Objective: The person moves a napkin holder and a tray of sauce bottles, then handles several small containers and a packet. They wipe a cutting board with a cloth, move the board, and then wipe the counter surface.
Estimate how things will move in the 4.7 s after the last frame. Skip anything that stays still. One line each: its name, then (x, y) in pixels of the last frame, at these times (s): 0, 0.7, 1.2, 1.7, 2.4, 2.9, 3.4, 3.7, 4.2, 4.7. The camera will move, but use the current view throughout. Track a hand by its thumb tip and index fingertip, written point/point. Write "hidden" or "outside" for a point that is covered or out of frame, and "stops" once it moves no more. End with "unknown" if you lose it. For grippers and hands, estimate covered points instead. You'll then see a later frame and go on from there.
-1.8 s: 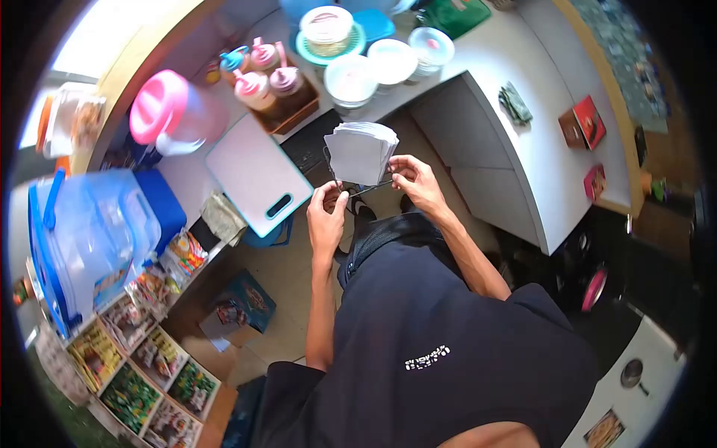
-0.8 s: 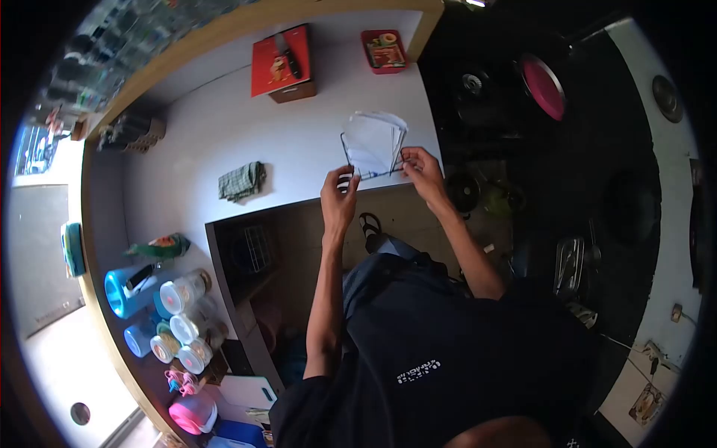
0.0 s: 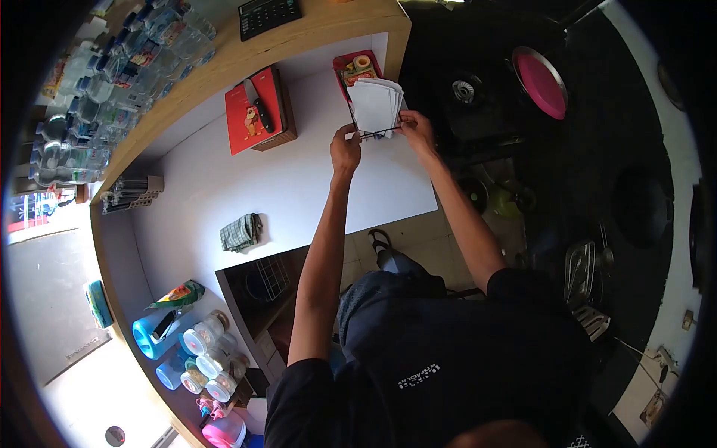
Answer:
brown tray of sauce bottles: (218, 409) (218, 409) (218, 409) (218, 409) (220, 402) (220, 405) (221, 423) (229, 436) (253, 443) (258, 411)
left hand: (357, 132)/(355, 127) (319, 224)/(328, 218) (304, 383)/(302, 370) (286, 406)/(283, 398) (245, 396)/(238, 393) (244, 401)/(231, 398) (246, 417)/(232, 414) (259, 430)/(245, 427) (291, 438)/(284, 434) (309, 411)/(294, 402)
right hand: (401, 123)/(398, 113) (394, 186)/(389, 191) (280, 240)/(286, 247) (260, 364)/(264, 362) (233, 390)/(233, 379) (231, 391)/(229, 381) (233, 408)/(220, 399) (241, 421)/(230, 410) (272, 428)/(256, 416) (294, 400)/(271, 378)

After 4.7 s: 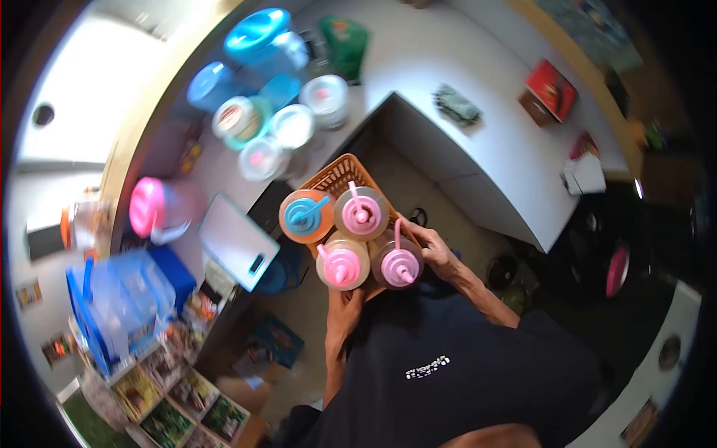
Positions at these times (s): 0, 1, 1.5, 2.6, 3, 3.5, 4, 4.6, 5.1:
brown tray of sauce bottles: (351, 231) (553, 178) (557, 174) (575, 135) (581, 130) stops
left hand: (361, 289)/(349, 263) (515, 186)/(529, 160) (530, 177)/(543, 155) (488, 144)/(483, 134) (486, 151)/(479, 139) (537, 108)/(525, 104) (546, 101)/(536, 100) (535, 132)/(530, 126) (430, 193)/(421, 184)
right hand: (417, 262)/(391, 216) (541, 220)/(539, 211) (548, 203)/(544, 198) (568, 160)/(561, 155) (572, 149)/(570, 148) (583, 196)/(577, 198) (579, 190)/(576, 186) (581, 193)/(575, 191) (560, 194)/(555, 192)

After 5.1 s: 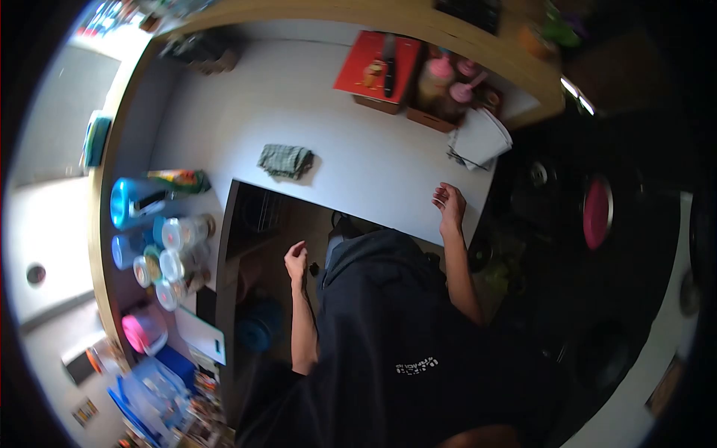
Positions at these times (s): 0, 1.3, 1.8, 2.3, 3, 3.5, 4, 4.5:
clear tub with pink spot on lid: (175, 233) (175, 233) (175, 233) (175, 228) (321, 89) (331, 73) (352, 50) (354, 52)
left hand: (308, 246)/(301, 239) (278, 327)/(279, 320) (182, 259)/(178, 258) (180, 256)/(167, 248) (201, 212)/(204, 206) (211, 183)/(216, 177) (213, 189)/(216, 183) (198, 211)/(200, 206)
right hand: (448, 186)/(442, 184) (271, 256)/(274, 254) (184, 250)/(158, 223) (181, 242)/(158, 214) (300, 97)/(332, 80) (306, 104)/(317, 77) (319, 71)/(344, 50) (262, 119)/(265, 106)

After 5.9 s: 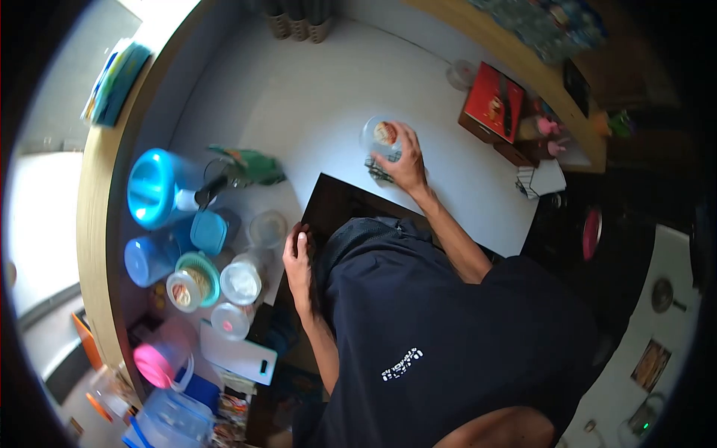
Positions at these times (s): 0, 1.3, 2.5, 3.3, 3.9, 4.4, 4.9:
clear tub with labeled lid: (383, 136) (437, 60) stops
clear tub with white contents: (241, 282) (241, 282) (239, 283) (390, 115) (434, 96) (453, 94) (453, 94)
left hand: (301, 232)/(299, 222) (308, 208)/(306, 202) (268, 301)/(243, 301) (310, 240)/(304, 226) (329, 204)/(323, 194) (328, 208)/(321, 198) (290, 278)/(283, 267)
right hand: (375, 155)/(393, 122) (425, 79)/(447, 59) (259, 294)/(219, 277) (380, 130)/(400, 105) (427, 119)/(437, 99) (440, 112)/(461, 93) (362, 157)/(361, 146)

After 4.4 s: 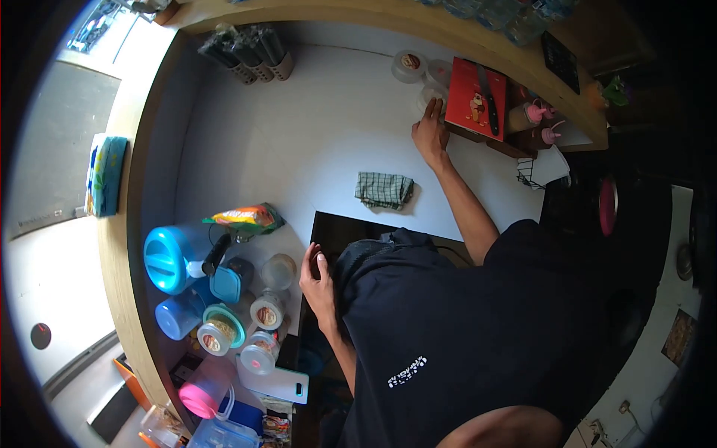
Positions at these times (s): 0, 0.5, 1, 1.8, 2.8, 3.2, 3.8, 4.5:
clear tub with pink spot on lid: (258, 358) (258, 358) (258, 358) (341, 215) (396, 98) (401, 90) stops
left hand: (320, 255)/(313, 245) (301, 317)/(294, 308) (280, 373)/(260, 373) (291, 347)/(282, 335) (312, 259)/(306, 245) (304, 271)/(300, 259) (271, 344)/(264, 337) (233, 351)/(213, 349)
right hand: (421, 123)/(438, 99) (346, 196)/(342, 185) (279, 360)/(246, 353) (335, 236)/(352, 202) (390, 130)/(401, 101) (392, 112)/(408, 88) (312, 227)/(325, 229) (230, 347)/(196, 332)

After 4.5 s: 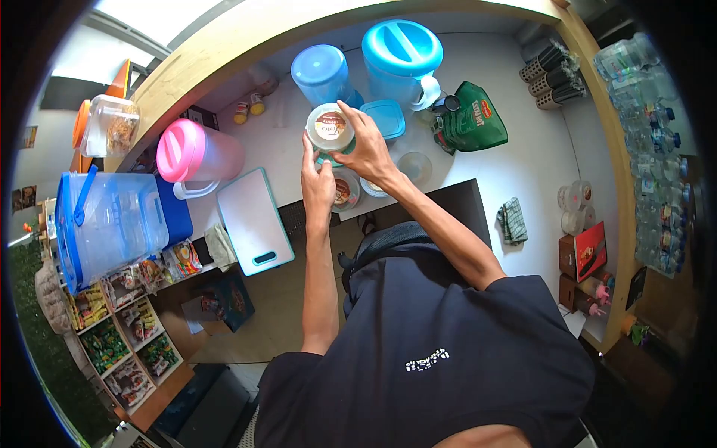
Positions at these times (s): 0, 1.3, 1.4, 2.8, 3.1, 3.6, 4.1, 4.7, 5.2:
labeled tub with beige contents: (329, 128) (546, 179) (552, 181) (578, 169) stops
labeled tub with colorful contents: (342, 190) (342, 190) (342, 190) (342, 190) (342, 190) (338, 192) (402, 200) (552, 181) (556, 180)
left hand: (327, 159)/(306, 133) (496, 195)/(495, 188) (495, 193)/(493, 187) (422, 197)/(423, 189) (349, 218)/(350, 212) (336, 204)/(324, 192) (393, 227)/(373, 187) (466, 209)/(471, 197) (502, 200)/(505, 191)
right hand: (334, 153)/(342, 102) (543, 181)/(565, 180) (549, 184)/(569, 181) (561, 166)/(562, 172) (449, 189)/(455, 191) (352, 211)/(342, 174) (395, 224)/(416, 187) (540, 180)/(563, 184) (535, 192)/(558, 185)

